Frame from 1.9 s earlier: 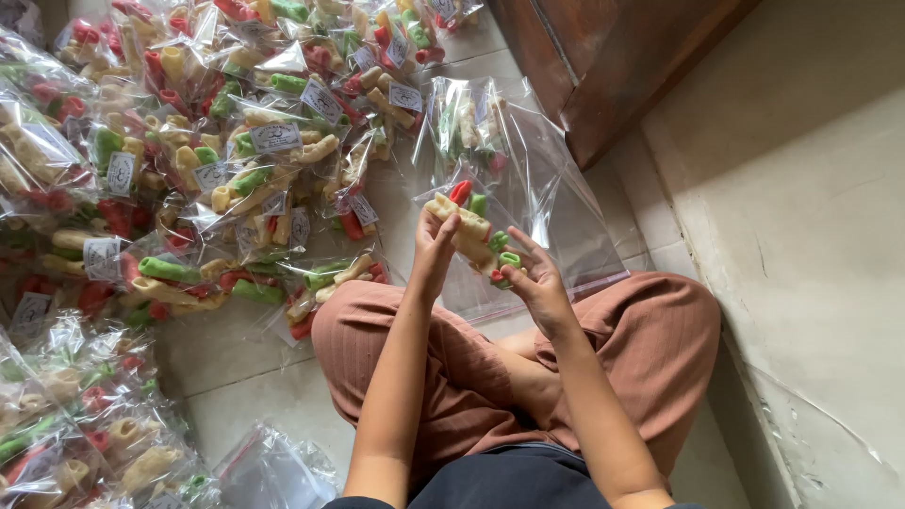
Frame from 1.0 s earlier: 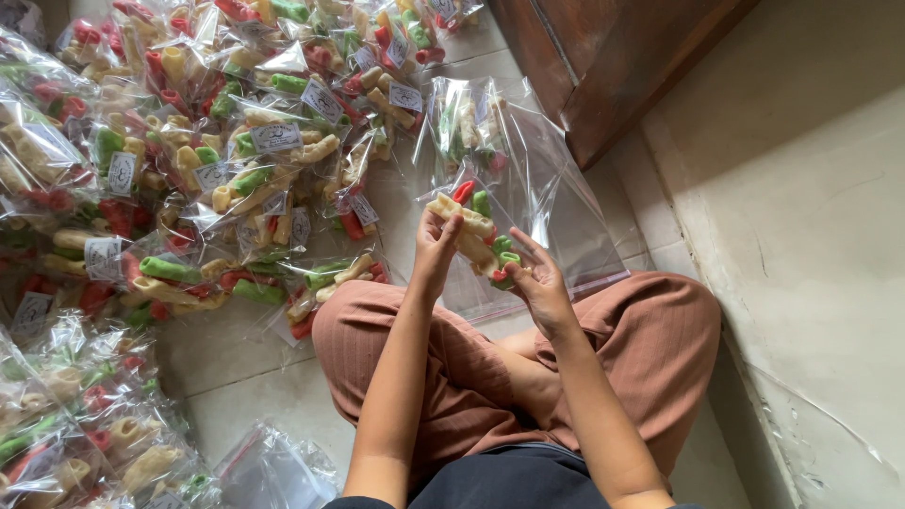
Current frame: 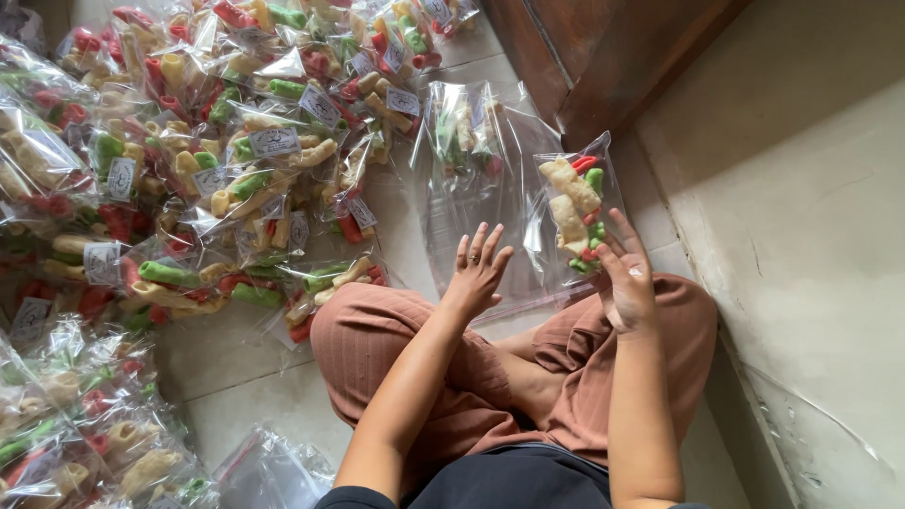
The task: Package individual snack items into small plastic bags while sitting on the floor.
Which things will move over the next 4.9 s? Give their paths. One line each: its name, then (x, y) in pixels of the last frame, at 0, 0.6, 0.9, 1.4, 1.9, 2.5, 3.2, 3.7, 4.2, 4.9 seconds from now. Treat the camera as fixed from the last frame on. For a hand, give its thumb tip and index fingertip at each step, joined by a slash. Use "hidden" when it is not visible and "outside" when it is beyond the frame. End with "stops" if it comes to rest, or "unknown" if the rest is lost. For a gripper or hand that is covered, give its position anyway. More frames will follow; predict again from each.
small clear packet of colorful snacks: (577, 209) (543, 356) (541, 290) (511, 212) (507, 135) (493, 115) stops
small clear packet of colorful snacks: (385, 103) (385, 103) (385, 103) (385, 103) (385, 103) (385, 103) (385, 103) (385, 103) (356, 126) (470, 179)
large clear plastic bag: (502, 201) (506, 197) (507, 189) (506, 191) (501, 191) (496, 177) (505, 192) stops
left hand: (494, 299)/(509, 251) (514, 276)/(513, 271) (527, 276)/(520, 274) (573, 269)/(588, 261) (608, 262)/(602, 267) (586, 220)/(581, 232) (504, 176)/(488, 147) (384, 110)/(365, 107) (338, 131)/(334, 130) (401, 205)/(426, 181)
right hand: (600, 245)/(615, 210) (582, 345)/(555, 319) (551, 313)/(551, 299) (542, 246)/(565, 225) (501, 173)/(526, 144) (475, 167)/(492, 112) (476, 285)/(486, 259) (468, 285)/(481, 246) (470, 288)/(483, 249) (510, 287)/(519, 233)

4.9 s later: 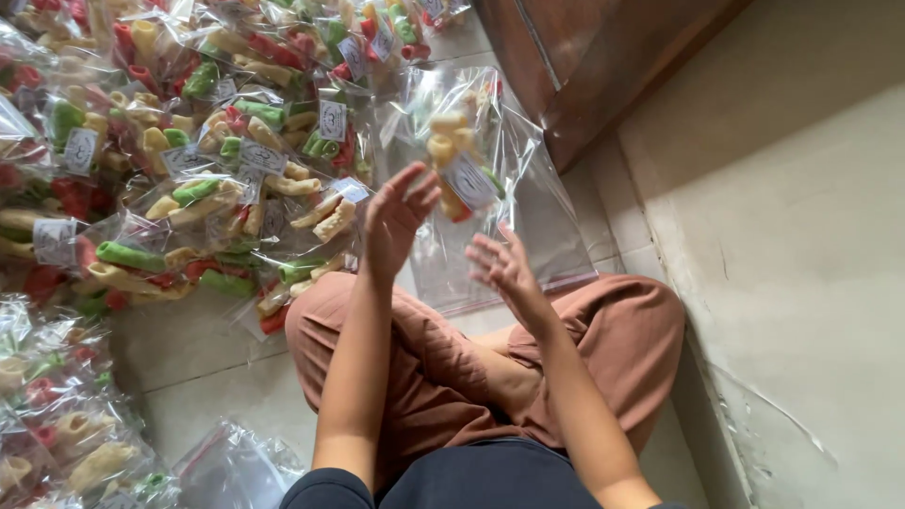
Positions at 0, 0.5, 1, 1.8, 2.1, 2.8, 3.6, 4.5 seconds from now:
small clear packet of colorful snacks: (460, 167) (458, 215) (453, 219) (464, 216) (462, 217) (471, 213) (486, 195) (466, 215)
left hand: (390, 189)/(415, 168) (440, 197)/(441, 173) (430, 190)/(439, 170) (466, 221)/(459, 188) (465, 220)/(457, 203) (476, 227)/(466, 207) (465, 217)/(468, 207) (444, 197)/(450, 186)
right hand: (493, 275)/(503, 225) (469, 246)/(484, 229) (477, 246)/(481, 248) (486, 242)/(490, 237) (496, 246)/(501, 234) (498, 247)/(506, 231) (497, 255)/(513, 218) (502, 248)/(509, 222)

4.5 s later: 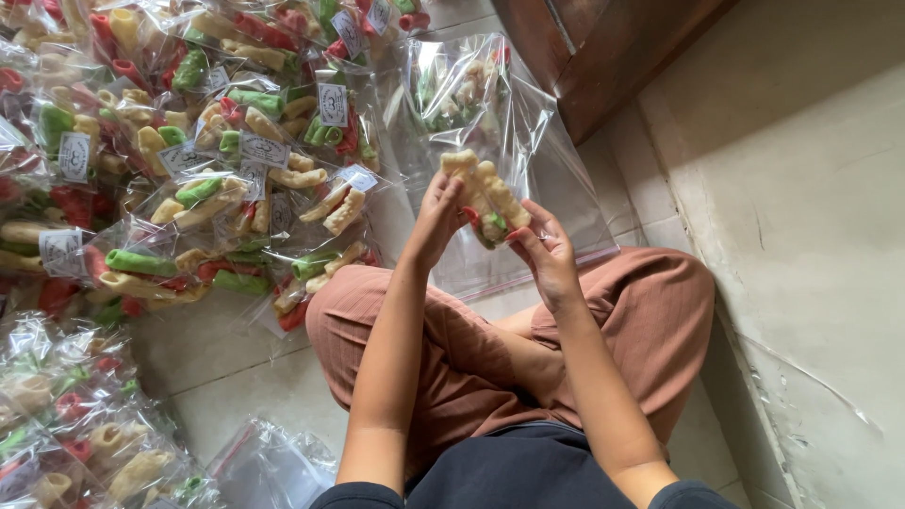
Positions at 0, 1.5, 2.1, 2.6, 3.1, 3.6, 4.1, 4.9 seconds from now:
small clear packet of colorful snacks: (484, 198) (578, 176) (558, 195) (539, 222) (533, 229) (534, 229) (533, 226) (530, 213)
left hand: (458, 179)/(463, 166) (433, 187)/(444, 152) (445, 177)/(474, 156) (482, 187)/(479, 168) (481, 191)/(482, 183) (475, 188)/(481, 188) (475, 182)/(473, 186) (473, 178)/(464, 165)
right hand: (522, 230)/(528, 201) (615, 218)/(622, 194) (612, 202)/(586, 200) (590, 220)/(575, 201) (562, 239)/(571, 202) (566, 239)/(575, 205) (568, 235)/(577, 205) (575, 236)/(577, 206)

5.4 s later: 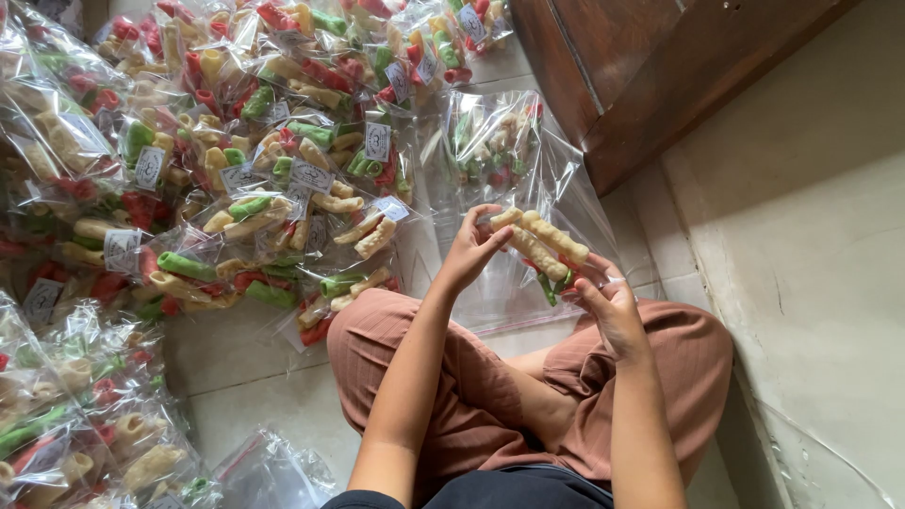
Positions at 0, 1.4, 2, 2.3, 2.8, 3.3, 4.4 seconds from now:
small clear packet of colorful snacks: (540, 249) (572, 256) (590, 253) (591, 252) (599, 246) (544, 340) (522, 311)
left hand: (512, 231)/(499, 207) (533, 287)/(510, 233) (491, 293)/(503, 261) (497, 282)/(497, 268) (510, 284)/(506, 278) (528, 274)/(523, 267) (530, 270)/(530, 267)
right hand: (579, 281)/(584, 255) (605, 282)/(621, 241) (621, 277)/(634, 245) (621, 278)/(634, 246) (634, 285)/(642, 252) (586, 345)/(569, 303) (535, 311)/(533, 288)

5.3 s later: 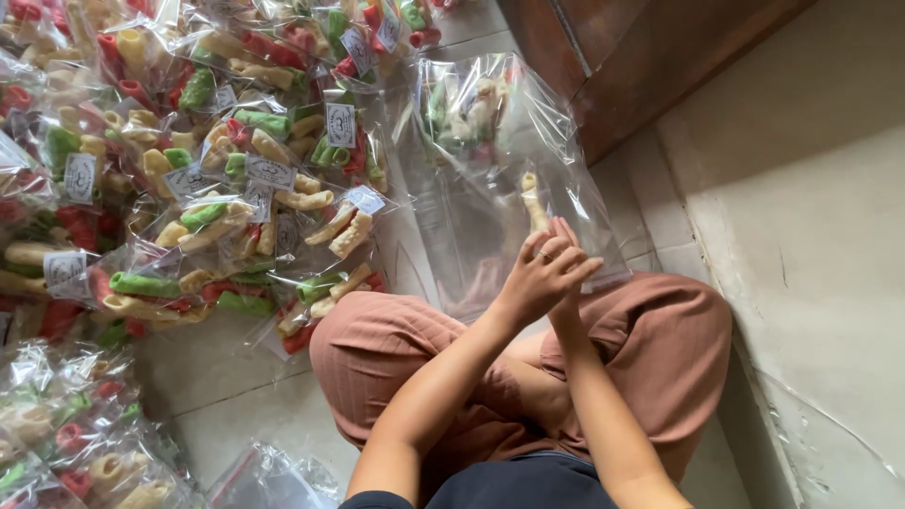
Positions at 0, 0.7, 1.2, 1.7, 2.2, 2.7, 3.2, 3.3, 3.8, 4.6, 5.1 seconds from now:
small clear packet of colorful snacks: (534, 206) (518, 114) (515, 124) stops
small clear packet of colorful snacks: (344, 223) (344, 223) (344, 223) (344, 223) (344, 223) (343, 225) (345, 222) (345, 219) (358, 217) (378, 186) (470, 215)
large clear plastic bag: (506, 181) (497, 166) (494, 167) (510, 207) (508, 215) stops
left hand: (581, 261)/(595, 265) (595, 260)/(589, 263) (580, 279)/(578, 229) (537, 255)/(534, 227) (333, 211)/(313, 190) (321, 201)/(304, 185) (346, 211)/(336, 201) (344, 215)/(339, 211) (367, 228)/(335, 210) (402, 205)/(353, 188) (479, 242)/(452, 194)
right hand: (560, 253)/(578, 238) (516, 142)/(537, 111) (508, 201)/(534, 163) (488, 296)/(490, 290) (484, 300)/(476, 288) (485, 300)/(475, 290) (484, 300)/(475, 290) (485, 300)/(475, 289) (485, 301)/(475, 290) (495, 365)/(466, 347) (484, 269)/(495, 232)

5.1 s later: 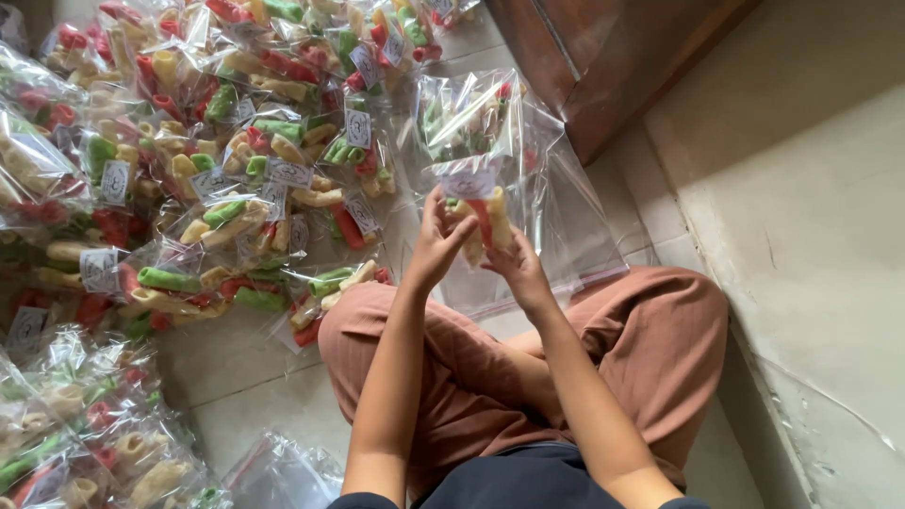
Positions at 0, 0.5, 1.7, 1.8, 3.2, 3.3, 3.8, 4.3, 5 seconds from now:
small clear packet of colorful snacks: (474, 205) (473, 202) (475, 205) (475, 204) (534, 179) (535, 180) (534, 187) (517, 196) (495, 219)
left hand: (481, 222)/(455, 181) (467, 209)/(461, 202) (481, 224)/(460, 214) (482, 220)/(460, 210) (495, 242)/(496, 215) (495, 243)/(496, 214) (497, 255)/(502, 225) (501, 247)/(498, 203) (491, 228)/(481, 203)
right hand: (486, 250)/(497, 218) (498, 243)/(499, 223) (501, 247)/(502, 240) (501, 249)/(504, 238) (546, 234)/(557, 202) (550, 234)/(559, 202) (560, 237)/(565, 201) (544, 242)/(548, 207) (516, 242)/(520, 213)

